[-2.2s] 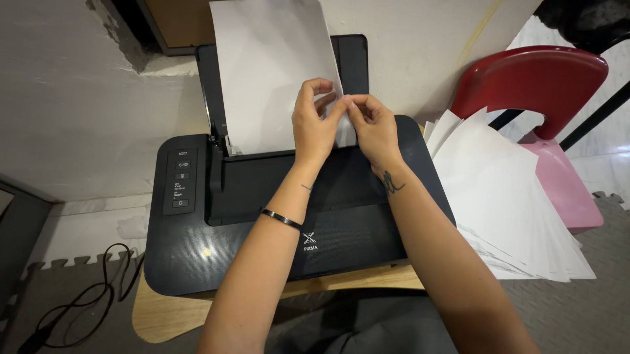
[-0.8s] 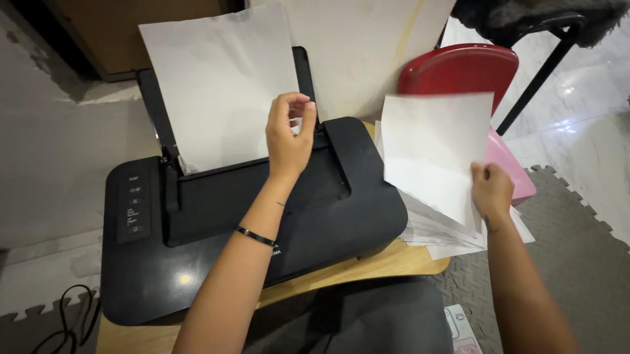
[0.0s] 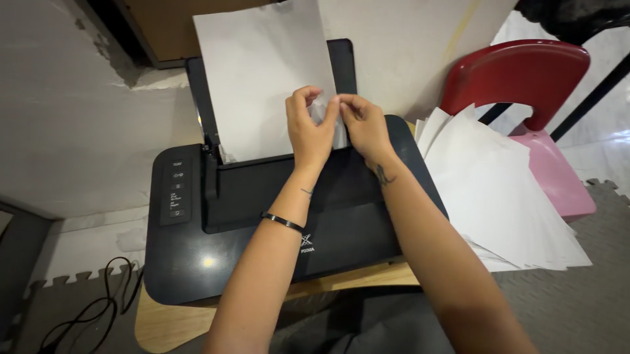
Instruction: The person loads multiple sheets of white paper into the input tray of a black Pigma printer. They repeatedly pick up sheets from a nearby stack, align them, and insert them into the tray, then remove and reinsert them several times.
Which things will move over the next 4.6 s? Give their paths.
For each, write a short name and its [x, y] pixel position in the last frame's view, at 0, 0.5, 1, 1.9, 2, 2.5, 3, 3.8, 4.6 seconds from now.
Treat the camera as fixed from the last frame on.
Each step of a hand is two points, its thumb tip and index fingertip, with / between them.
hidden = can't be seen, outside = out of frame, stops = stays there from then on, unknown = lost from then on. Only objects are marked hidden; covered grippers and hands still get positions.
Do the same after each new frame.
white paper sheet: [268, 81] [266, 82] [294, 72] [487, 185] [487, 185] [487, 185] [487, 185] [487, 185] hidden
white paper sheet: hidden hidden hidden [272, 83] [272, 83] [272, 83] [267, 82] [358, 54] [486, 187]
left hand: [336, 100]/[317, 90] [333, 98]/[316, 94] [358, 100]/[346, 94] [360, 110]/[356, 103] [354, 109]/[351, 101] [334, 99]/[319, 87] [336, 99]/[320, 93] [363, 104]/[347, 87] [354, 108]/[348, 96]
right hand: [342, 102]/[334, 95] [338, 111]/[331, 105] [356, 95]/[361, 95] [504, 175]/[528, 168] [491, 157]/[511, 149] [346, 102]/[337, 95] [339, 110]/[332, 105] [390, 79]/[391, 90] [509, 166]/[528, 161]

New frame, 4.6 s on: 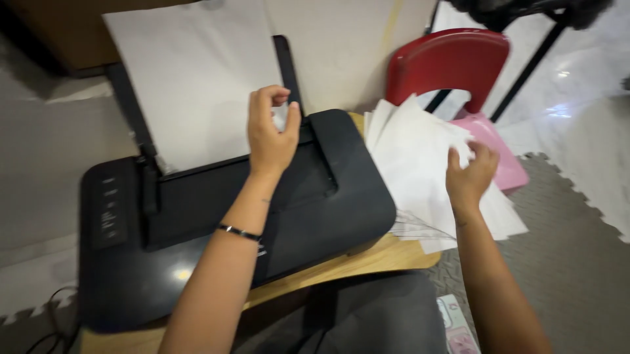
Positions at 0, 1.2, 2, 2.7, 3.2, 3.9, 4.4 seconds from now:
white paper sheet: [197, 85] [196, 93] [197, 94] [413, 83] [436, 170] stops
left hand: [294, 105]/[286, 93] [277, 101]/[261, 98] [267, 98]/[263, 98] [312, 106]/[303, 98] [305, 107]/[300, 101] [288, 102]/[263, 95] [285, 104]/[265, 100]
right hand: [452, 148]/[468, 142] [284, 112]/[279, 107] [280, 117]/[285, 95] [452, 118]/[469, 110] [443, 160]/[467, 137] [294, 115]/[287, 108] [294, 114]/[286, 108]

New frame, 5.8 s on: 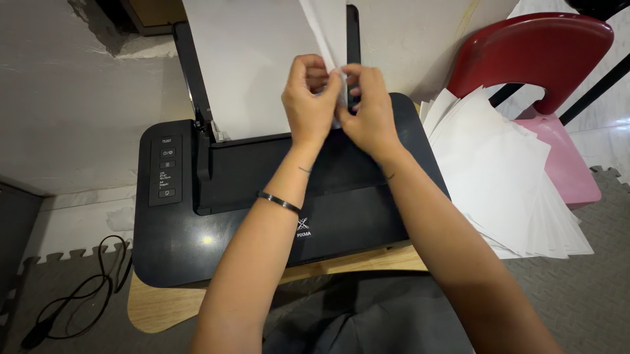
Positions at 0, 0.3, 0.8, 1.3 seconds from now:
white paper sheet: [261, 54] [335, 33] [501, 156] [501, 173]
left hand: [337, 70]/[324, 65] [386, 84]/[371, 69] [367, 78]/[361, 70] [331, 81]/[325, 65]
right hand: [336, 100]/[347, 71] [409, 65]/[408, 61] [530, 183]/[539, 197] [386, 87]/[387, 75]

